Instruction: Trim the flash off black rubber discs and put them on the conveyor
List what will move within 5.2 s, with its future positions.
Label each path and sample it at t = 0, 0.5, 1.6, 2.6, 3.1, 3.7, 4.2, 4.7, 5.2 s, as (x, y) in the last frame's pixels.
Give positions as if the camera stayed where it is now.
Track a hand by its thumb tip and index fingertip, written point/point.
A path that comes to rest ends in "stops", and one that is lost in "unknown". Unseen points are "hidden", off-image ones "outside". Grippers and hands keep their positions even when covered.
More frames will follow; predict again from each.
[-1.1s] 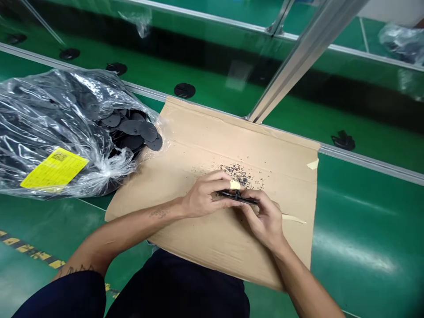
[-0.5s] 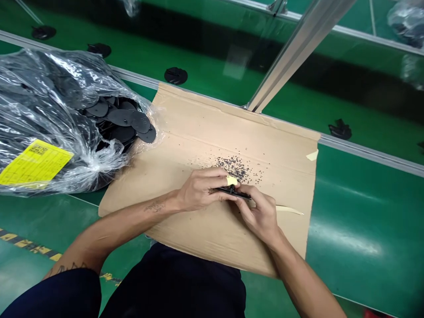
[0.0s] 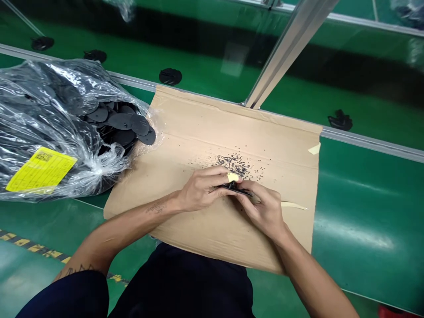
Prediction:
stack of black rubber discs: (235, 189) (234, 189) (234, 202) (228, 179) (234, 186) (234, 188) (231, 180) (235, 187) (234, 190)
cutting pliers with pale yellow handles: (287, 204) (287, 204) (287, 204) (271, 189) (259, 196) (260, 198) (266, 189) (245, 211) (266, 194)
left hand: (237, 195)/(244, 182) (236, 196)/(242, 185) (235, 202)/(244, 196) (237, 185)/(237, 173) (239, 194)/(243, 182) (240, 195)/(242, 186) (239, 186)/(240, 173) (235, 189)/(241, 182) (230, 185)/(241, 183)
right hand: (235, 191)/(232, 188) (234, 192)/(233, 191) (237, 197)/(235, 192) (261, 191)/(259, 171) (248, 201)/(251, 180) (251, 199)/(249, 183) (255, 192)/(258, 175) (240, 209)/(240, 198) (256, 192)/(262, 178)

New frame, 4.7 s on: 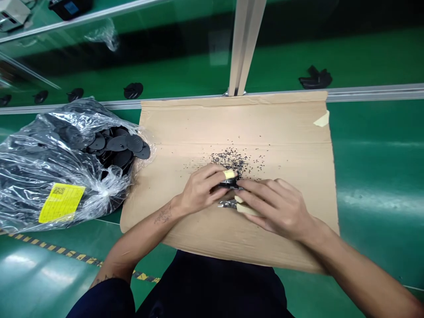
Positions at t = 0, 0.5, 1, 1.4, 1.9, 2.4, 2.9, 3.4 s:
stack of black rubber discs: (230, 183) (228, 186) (228, 189) (228, 188) (229, 191) (231, 193) (230, 189) (223, 173)
cutting pliers with pale yellow handles: (244, 207) (261, 184) (256, 187) (254, 187) (256, 190) (256, 191) (259, 186) (265, 179)
left hand: (230, 185)/(235, 176) (224, 182)/(232, 177) (225, 183)/(232, 180) (228, 184)/(233, 181) (230, 189)/(234, 183) (233, 192)/(235, 186) (232, 190)/(236, 179) (224, 171)/(226, 163)
right hand: (240, 205)/(236, 193) (254, 183)/(254, 167) (251, 186)/(247, 171) (251, 185)/(247, 170) (252, 188)/(246, 174) (255, 188)/(247, 177) (255, 186)/(249, 172) (257, 178)/(256, 160)

